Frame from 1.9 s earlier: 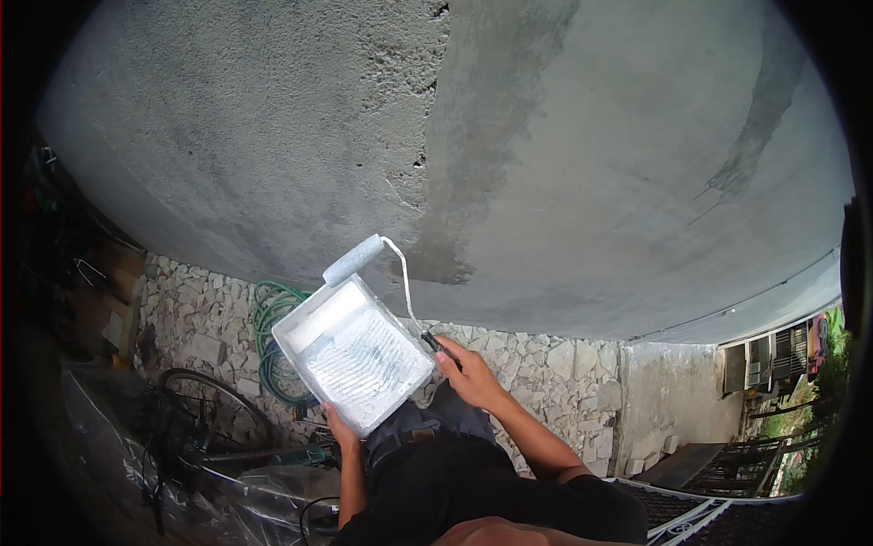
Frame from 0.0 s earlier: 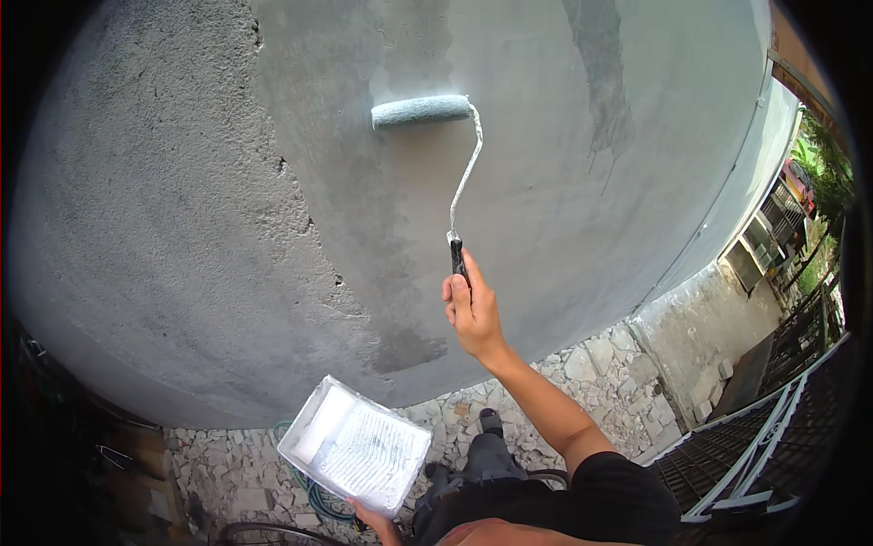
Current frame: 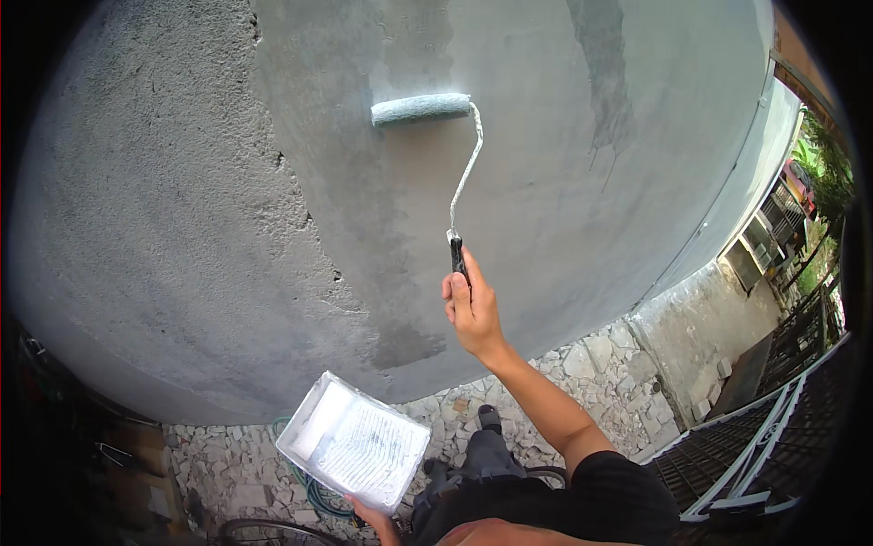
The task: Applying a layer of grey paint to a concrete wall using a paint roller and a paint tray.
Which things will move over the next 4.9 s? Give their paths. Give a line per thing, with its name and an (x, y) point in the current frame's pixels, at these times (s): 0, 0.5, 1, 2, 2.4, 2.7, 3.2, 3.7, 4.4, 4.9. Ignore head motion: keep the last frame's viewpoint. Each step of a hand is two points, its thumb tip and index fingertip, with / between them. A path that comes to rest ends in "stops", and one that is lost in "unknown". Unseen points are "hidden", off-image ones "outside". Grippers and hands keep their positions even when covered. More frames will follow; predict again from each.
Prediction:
paint roller with black handle: (468, 169) outside (434, 73) (387, 31) outside outside outside outside (382, 222) (420, 62)
left hand: (341, 501)/(350, 487) (343, 499)/(351, 487) (348, 499)/(352, 487) (350, 483)/(353, 476) (332, 478)/(336, 469) (336, 483)/(341, 471) (334, 493)/(341, 477) (336, 500)/(343, 483) stops
right hand: (444, 270)/(442, 238) (446, 44)/(425, 36) (435, 183)/(420, 158) (373, 140)/(359, 127) outside (325, 80)/(316, 76) (301, 82)/(294, 77) outside (383, 316)/(378, 290) (418, 187)/(406, 162)

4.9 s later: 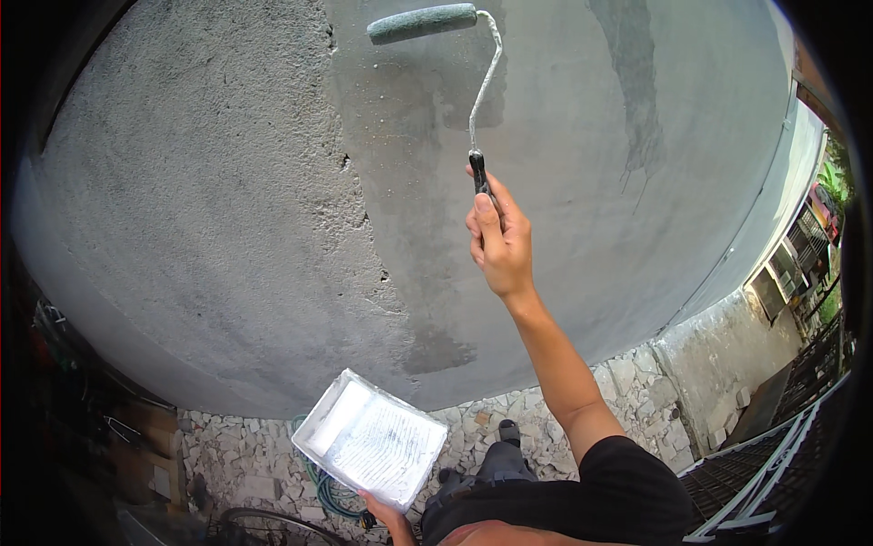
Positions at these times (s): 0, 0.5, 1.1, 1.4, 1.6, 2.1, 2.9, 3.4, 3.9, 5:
paint roller with black handle: (483, 89) (493, 296) (489, 134) (486, 289) (486, 276) (501, 154) (484, 361) (478, 247) (472, 245) (513, 280)
right hand: (479, 198)/(468, 176) (483, 359)/(477, 346) (477, 236)/(468, 216) (475, 355)/(471, 341) (478, 346)/(474, 332) (489, 254)/(481, 236) (483, 406)/(485, 396) (468, 325)/(467, 307) (462, 322)/(463, 307) (498, 339)/(493, 330)

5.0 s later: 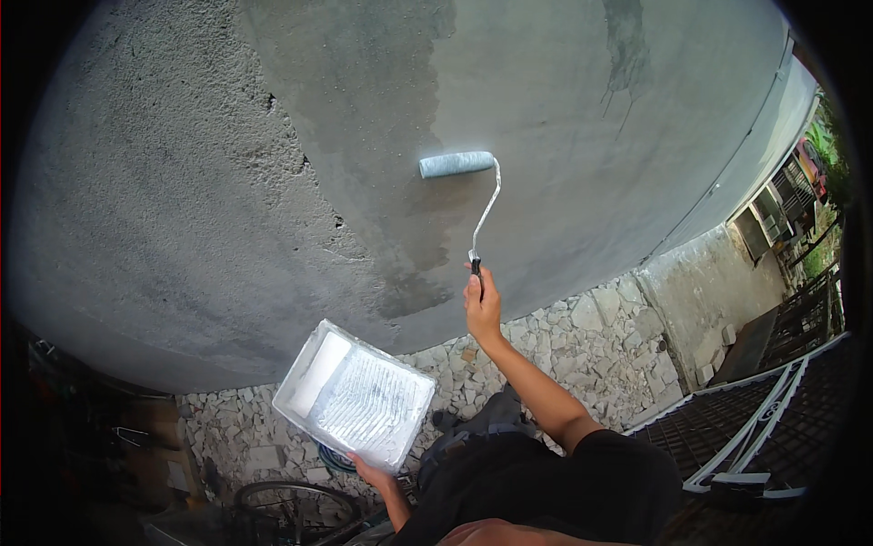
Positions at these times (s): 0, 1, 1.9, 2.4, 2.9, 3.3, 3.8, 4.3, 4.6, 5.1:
paint roller with black handle: (487, 210) (498, 209) (488, 297) (465, 231) (473, 299) (473, 319) (488, 270) (483, 306) (481, 314) (482, 301)
white plastic paint tray: (355, 396) (365, 381) (358, 392) stops
right hand: (474, 276)/(469, 266) (488, 275)/(485, 267) (491, 342)/(492, 336) (468, 296)/(470, 286) (475, 342)/(476, 336) (476, 349)/(477, 349) (488, 330)/(486, 324) (486, 347)/(486, 341) stops

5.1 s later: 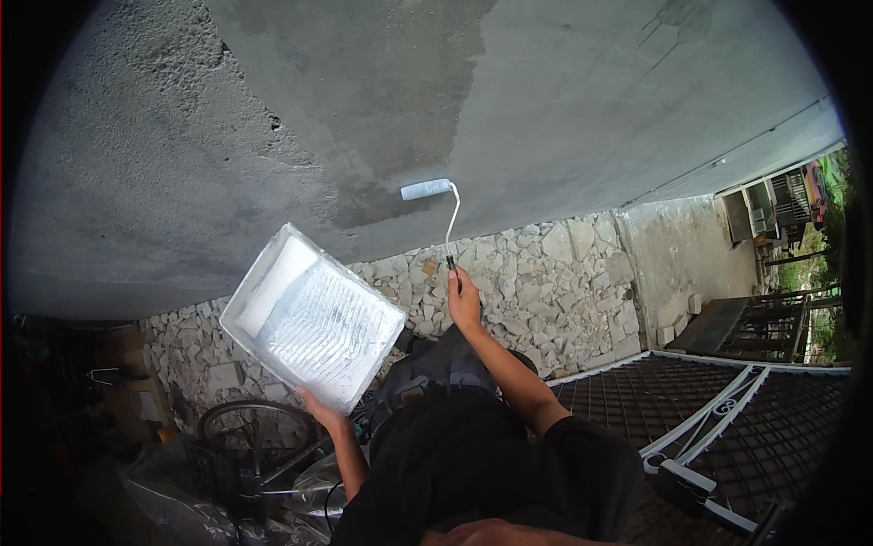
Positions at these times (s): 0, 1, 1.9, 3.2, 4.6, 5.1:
paint roller with black handle: (453, 220) (422, 207) (428, 212) (361, 214) (423, 208) (404, 217)
white plastic paint tray: (314, 319) hidden (307, 331) stops
right hand: (452, 274)/(453, 266) (419, 265)/(423, 250) (433, 266)/(436, 252) (401, 248)/(401, 234) (464, 227)/(464, 215) (447, 237)/(449, 226)

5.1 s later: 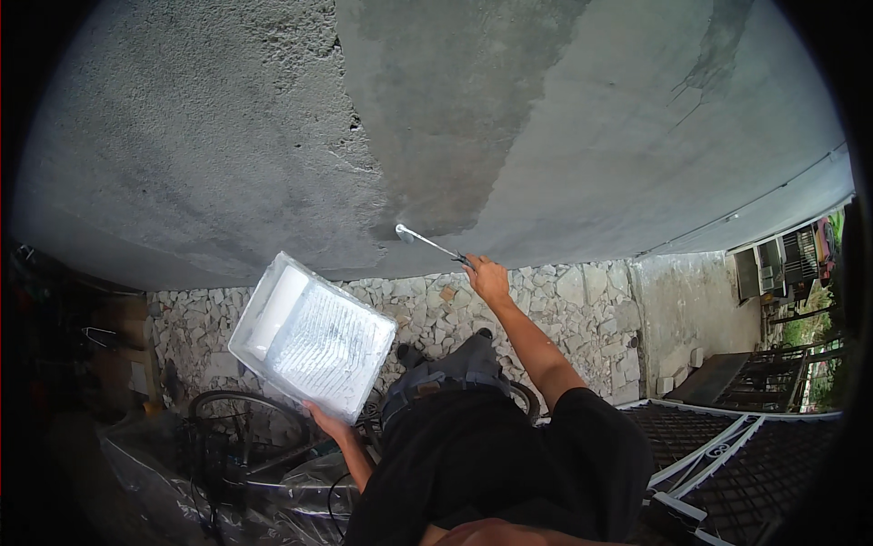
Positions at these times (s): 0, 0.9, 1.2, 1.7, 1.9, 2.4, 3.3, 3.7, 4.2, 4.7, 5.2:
paint roller with black handle: (428, 242) (505, 244) (443, 247) (482, 228) (420, 216) (489, 236) (457, 232) (430, 63) (447, 199) outside (447, 117)
white plastic paint tray: (314, 339) (328, 334) (326, 327) (317, 336) (313, 334) (314, 329) (322, 333) (321, 328) (326, 325) stops
left hand: (303, 403)/(312, 388) (313, 399)/(322, 385) (313, 395)/(323, 381) (314, 406)/(320, 389) (310, 403)/(317, 386) (306, 399)/(315, 382) (313, 398)/(323, 382) (311, 395)/(321, 378) (313, 390)/(325, 372) stops
right hand: (466, 267)/(470, 256) (528, 272)/(531, 263) (476, 272)/(479, 261) (501, 266)/(505, 256) (454, 254)/(457, 243) (503, 280)/(507, 275) (450, 285)/(451, 290) (400, 158)/(400, 171) (434, 262)/(438, 273) (353, 22)/(351, 48) (424, 209)/(413, 215)

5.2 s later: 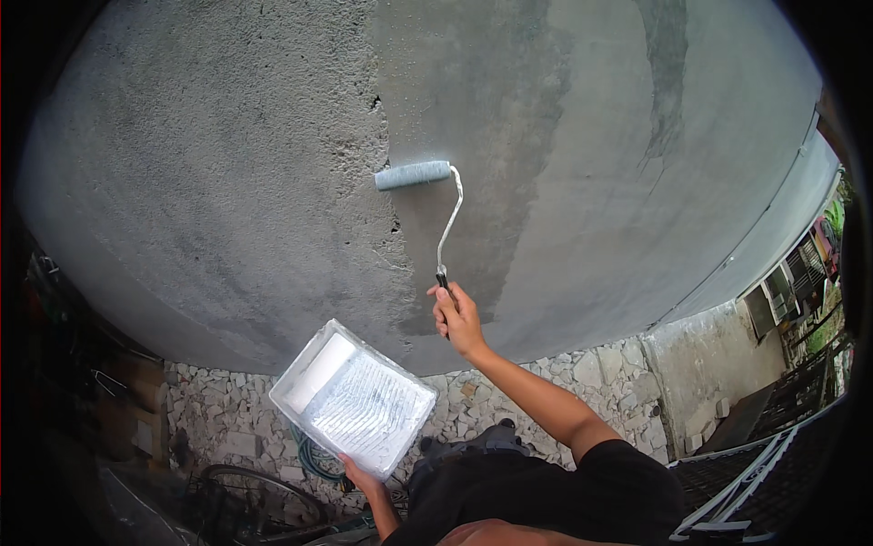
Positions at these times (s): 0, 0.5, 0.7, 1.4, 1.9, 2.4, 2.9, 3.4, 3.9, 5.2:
paint roller with black handle: (452, 220) (498, 176) (506, 11) (495, 186) (528, 256) (574, 25) (576, 3) outside (547, 106) outside
white plastic paint tray: (353, 400) (350, 396) (352, 394) (360, 388) (364, 387) (367, 382) (366, 383) (362, 391) (361, 393) (355, 394)
left hand: (337, 455)/(348, 442) (332, 452)/(345, 438) (334, 451)/(348, 438) (333, 443)/(349, 432) (332, 436)/(347, 427) (335, 433)/(351, 424) (335, 435)/(349, 427) (333, 441)/(349, 432) stops
right hand: (439, 289)/(431, 297) (484, 262)/(467, 259) (498, 96)/(470, 103) (484, 273)/(467, 274) (513, 322)/(500, 318) (560, 104)/(528, 110) (565, 85)/(535, 98) (562, 52)/(532, 71) (526, 189)/(503, 203) (549, 77)/(519, 97)

